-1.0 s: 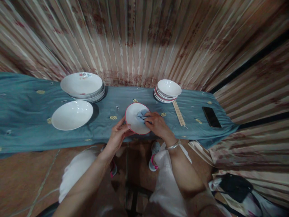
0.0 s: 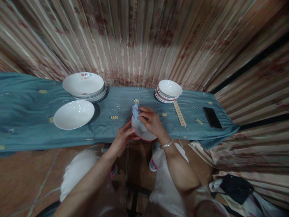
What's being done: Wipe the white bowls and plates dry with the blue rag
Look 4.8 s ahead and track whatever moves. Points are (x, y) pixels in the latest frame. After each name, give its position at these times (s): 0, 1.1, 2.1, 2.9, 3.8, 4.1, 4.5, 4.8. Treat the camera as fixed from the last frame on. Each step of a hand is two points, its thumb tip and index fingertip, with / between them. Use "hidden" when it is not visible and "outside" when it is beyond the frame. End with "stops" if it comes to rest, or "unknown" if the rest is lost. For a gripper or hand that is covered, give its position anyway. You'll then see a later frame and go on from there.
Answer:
white bowl with red rim: (144, 126) (144, 119) (140, 118) (139, 119) (144, 128) (145, 124) (142, 118) (140, 118)
blue rag: (136, 113) (132, 121) (139, 132) (148, 115) (136, 115) (132, 115) (134, 122) (135, 126)
left hand: (137, 128)/(137, 120) (136, 129)/(136, 121) (134, 126)/(129, 115) (132, 125)/(129, 116) (137, 128)/(137, 120) (137, 127)/(136, 121) (134, 126)/(132, 117) (133, 125)/(129, 115)
right hand: (138, 117)/(135, 118) (134, 126)/(132, 126) (142, 134)/(141, 136) (151, 115)/(148, 118) (139, 117)/(136, 119) (136, 121)/(132, 123) (134, 126)/(132, 128) (136, 131)/(134, 131)

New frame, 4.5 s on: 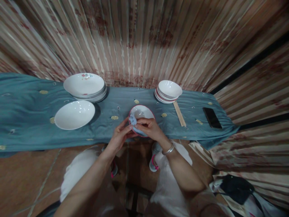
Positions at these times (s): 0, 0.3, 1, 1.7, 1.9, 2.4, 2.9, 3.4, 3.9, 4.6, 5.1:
blue rag: (134, 122) (135, 126) (142, 115) (139, 111) (134, 116) (136, 127) (141, 120) (145, 109) (135, 111) (138, 123) (141, 111)
right hand: (134, 126)/(132, 128) (136, 131)/(134, 131) (146, 119)/(143, 121) (138, 115)/(136, 113) (134, 121)/(132, 117) (137, 133)/(136, 132) (145, 125)/(142, 126) (146, 114)/(143, 111) (137, 117)/(133, 112) (142, 128)/(139, 130) (143, 116)/(139, 113)

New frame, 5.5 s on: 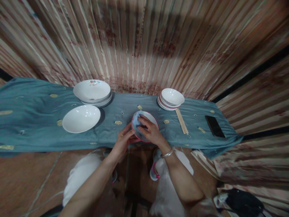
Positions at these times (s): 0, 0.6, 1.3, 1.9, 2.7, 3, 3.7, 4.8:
blue rag: (137, 120) (140, 133) (149, 114) (135, 117) (137, 131) (140, 131) (156, 115) hidden
left hand: (137, 130)/(136, 122) (135, 130)/(131, 120) (135, 129)/(132, 121) (136, 129)/(135, 122) (135, 130)/(134, 121) (135, 130)/(132, 120) (132, 128)/(131, 120) (148, 139)/(150, 132)
right hand: (138, 127)/(135, 119) (144, 137)/(140, 138) (152, 119)/(148, 116) (137, 125)/(133, 118) (139, 137)/(136, 137) (143, 136)/(139, 138) (157, 119)/(154, 117) unknown

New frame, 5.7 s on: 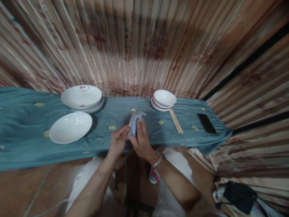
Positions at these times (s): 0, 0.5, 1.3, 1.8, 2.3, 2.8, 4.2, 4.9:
white bowl with red rim: (134, 128) (133, 128) (128, 127) (128, 126) (125, 127) (129, 127) (129, 129) (127, 134)
blue rag: (136, 121) (138, 118) (132, 118) (137, 121) (123, 121) (135, 120) hidden (131, 124)
left hand: (132, 128)/(133, 127) (130, 128)/(133, 127) (125, 127)/(127, 127) (123, 127)/(126, 126) (124, 127)/(126, 125) (125, 128)/(127, 126) (128, 139)/(130, 132) (128, 130)/(129, 129)
right hand: (130, 135)/(136, 118) (139, 117)/(136, 111) (134, 120)/(131, 111) (137, 117)/(134, 114) (125, 130)/(123, 118) (136, 115)/(132, 111) unknown

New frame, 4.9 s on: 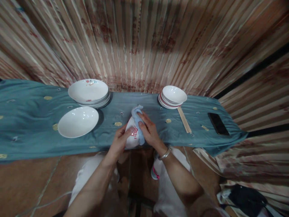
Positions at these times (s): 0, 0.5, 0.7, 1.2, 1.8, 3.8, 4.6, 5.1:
white bowl with red rim: (134, 131) (130, 130) (130, 131) (128, 121) (131, 119) (133, 124) (128, 120) (136, 127)
blue rag: (138, 121) (139, 120) (140, 122) (140, 122) (126, 122) (147, 123) (132, 132) (136, 119)
left hand: (135, 128)/(136, 126) (129, 124)/(131, 125) (124, 121)/(127, 123) (116, 115)/(122, 112) (123, 118)/(126, 117) (120, 117)/(127, 113) (116, 116)/(123, 113) (133, 120)/(135, 122)
right hand: (139, 123)/(134, 113) (139, 116)/(135, 118) (141, 117)/(139, 123) (139, 125)/(143, 114) (128, 132)/(126, 121) (146, 124)/(145, 116) (135, 144)/(131, 131) (134, 128)/(135, 114)

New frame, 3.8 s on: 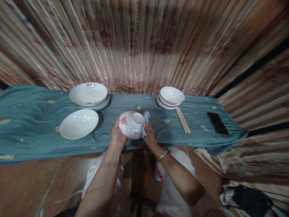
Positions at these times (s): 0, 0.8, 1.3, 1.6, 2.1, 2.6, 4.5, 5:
white bowl with red rim: (132, 125) (127, 121) (134, 128) (138, 124) (136, 126) (131, 124) (138, 124) (134, 125)
blue rag: (145, 124) (131, 133) (134, 121) (140, 116) (147, 120) (144, 127) (140, 114) (145, 122)
left hand: (118, 119)/(125, 115) (115, 117)/(122, 114) (131, 121)/(132, 123) (138, 120)/(139, 127) (130, 117)/(132, 122) (116, 118)/(124, 112) (135, 119)/(135, 122) (126, 116)/(128, 120)
right hand: (144, 125)/(144, 117) (134, 144)/(130, 132) (132, 129)/(133, 115) (142, 112)/(138, 107) (142, 112)/(140, 115) (145, 121)/(141, 118) (140, 109)/(135, 108) (142, 113)/(139, 115)

